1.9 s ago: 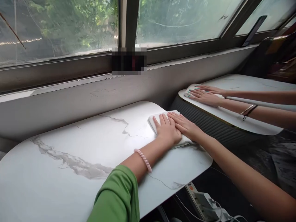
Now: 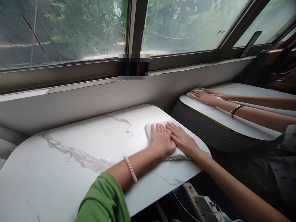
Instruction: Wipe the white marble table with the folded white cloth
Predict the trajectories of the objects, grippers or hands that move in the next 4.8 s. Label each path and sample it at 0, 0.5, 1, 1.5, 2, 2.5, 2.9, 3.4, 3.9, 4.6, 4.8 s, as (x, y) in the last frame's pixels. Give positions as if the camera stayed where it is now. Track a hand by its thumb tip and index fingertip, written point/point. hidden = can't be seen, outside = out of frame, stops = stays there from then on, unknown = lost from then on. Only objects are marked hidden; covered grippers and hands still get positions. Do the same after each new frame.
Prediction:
folded white cloth: (167, 141) (134, 116) (144, 139) (160, 173) (132, 145) (115, 122) (118, 136) (123, 197) (115, 189) (91, 130) (92, 130)
left hand: (173, 138)/(167, 127) (136, 113)/(134, 108) (149, 138)/(145, 125) (172, 177)/(161, 152) (136, 142)/(133, 130) (116, 119)/(116, 113) (119, 132)/(117, 123) (128, 196)/(126, 169) (113, 180)/(112, 158) (89, 125)/(91, 119) (89, 125)/(91, 119)
right hand: (170, 133)/(162, 126) (134, 111)/(132, 107) (145, 133)/(142, 124) (163, 167)/(159, 148) (135, 137)/(131, 128) (117, 116)/(115, 111) (118, 129)/(117, 121) (125, 189)/(120, 165) (116, 181)/(109, 161) (92, 126)/(92, 119) (92, 126)/(92, 119)

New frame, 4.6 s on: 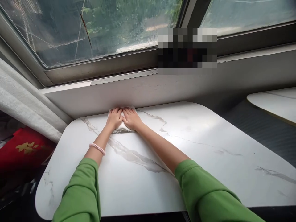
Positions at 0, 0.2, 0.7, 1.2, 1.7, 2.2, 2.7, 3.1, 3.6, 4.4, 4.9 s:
folded white cloth: (122, 120) (122, 120) (122, 156) (117, 180) (99, 126) (96, 138) (85, 198) (77, 172) (77, 132) (74, 138) (58, 189)
left hand: (120, 115)/(122, 110) (121, 116)/(122, 110) (122, 149)/(123, 137) (115, 169)/(115, 153) (98, 120)/(100, 116) (95, 133)/(97, 125) (82, 191)/(84, 170) (76, 164)/(81, 150) (77, 126)/(80, 120) (73, 133)/(77, 126) (56, 182)/(61, 163)
right hand: (123, 117)/(123, 109) (124, 117)/(123, 109) (124, 153)/(122, 138) (115, 177)/(112, 156) (98, 123)/(100, 115) (95, 136)/(97, 125) unknown

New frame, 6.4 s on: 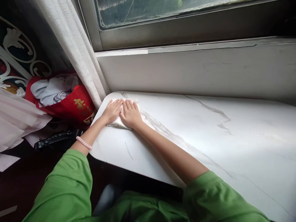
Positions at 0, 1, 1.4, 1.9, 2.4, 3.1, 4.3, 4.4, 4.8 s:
folded white cloth: (121, 114) (138, 128) (144, 102) (155, 115) (182, 161) (177, 104) (213, 144) (207, 127) (204, 104)
left hand: (120, 108)/(124, 102) (138, 120)/(142, 111) (145, 96)/(147, 91) (154, 109)/(156, 101) (183, 155)/(182, 138) (178, 97)/(179, 91) (219, 136)/(215, 124) (211, 118)/(211, 109) (206, 96)/(205, 91)
right hand: (121, 112)/(124, 102) (138, 124)/(142, 112) (143, 99)/(147, 91) (155, 113)/(156, 102) (184, 162)/(179, 140) (179, 102)/(180, 93) (216, 138)/(212, 124) (211, 121)/(209, 110) (209, 101)/(205, 92)

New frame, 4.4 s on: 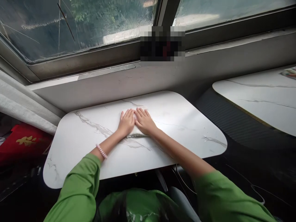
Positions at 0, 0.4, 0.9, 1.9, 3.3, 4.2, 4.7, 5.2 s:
folded white cloth: (136, 123) (133, 107) (159, 133) (148, 103) (182, 108) (184, 107) (200, 141) (169, 116)
left hand: (134, 117)/(134, 111) (130, 103)/(130, 98) (160, 129)/(155, 119) (146, 97)/(145, 92) (191, 103)/(179, 97) (195, 103)/(182, 96) (209, 140)/(200, 128) (166, 110)/(167, 105)
right hand: (135, 119)/(134, 111) (133, 105)/(131, 98) (159, 131)/(155, 120) (148, 99)/(146, 94) (182, 105)/(178, 98) (185, 105)/(181, 97) (204, 140)/(203, 125) (169, 113)/(167, 103)

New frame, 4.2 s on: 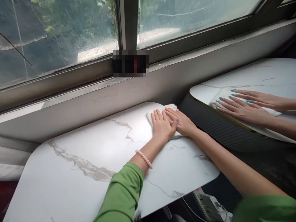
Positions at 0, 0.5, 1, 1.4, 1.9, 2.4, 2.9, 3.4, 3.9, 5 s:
folded white cloth: (166, 122) (190, 168) (153, 136) (135, 118) (138, 128) (141, 174) (130, 164) (114, 137) (110, 131) (95, 167)
left hand: (176, 119)/(163, 111) (198, 167)/(187, 149) (149, 129)/(150, 122) (130, 114)/(132, 109) (133, 125)/(134, 118) (139, 171)/(138, 155) (126, 158)/(127, 146) (110, 134)/(110, 126) (107, 127)/(108, 120) (91, 161)/(92, 149)
right hand: (167, 120)/(162, 111) (194, 165)/(189, 148) (153, 131)/(149, 120) (135, 114)/(132, 108) (137, 126)/(135, 117) (142, 170)/(138, 153) (130, 160)/(127, 148) (113, 133)/(111, 126) (109, 127)/(108, 120) (94, 164)/(91, 150)

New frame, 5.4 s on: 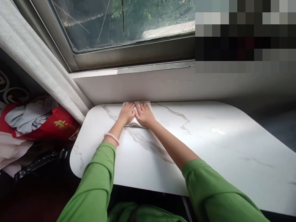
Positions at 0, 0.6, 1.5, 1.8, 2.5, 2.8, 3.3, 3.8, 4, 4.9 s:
folded white cloth: (136, 115) (135, 131) (116, 124) (113, 113) (91, 165) (87, 166) (100, 119) (100, 115) (96, 128) (107, 134)
left hand: (134, 110)/(136, 104) (133, 124)/(135, 116) (114, 120)/(116, 113) (111, 109)/(113, 104) (87, 158)/(92, 145) (84, 160)/(89, 146) (98, 115)/(101, 109) (98, 112)/(100, 107) (94, 123)/(97, 117) (106, 129)/(108, 121)
right hand: (136, 112)/(136, 104) (135, 127)/(135, 116) (115, 123)/(117, 113) (112, 111)/(113, 104) (87, 164)/(91, 146) (83, 166)/(87, 148) (97, 118)/(101, 109) (97, 114)/(100, 107) (94, 126)/(96, 116) (107, 131)/(107, 121)

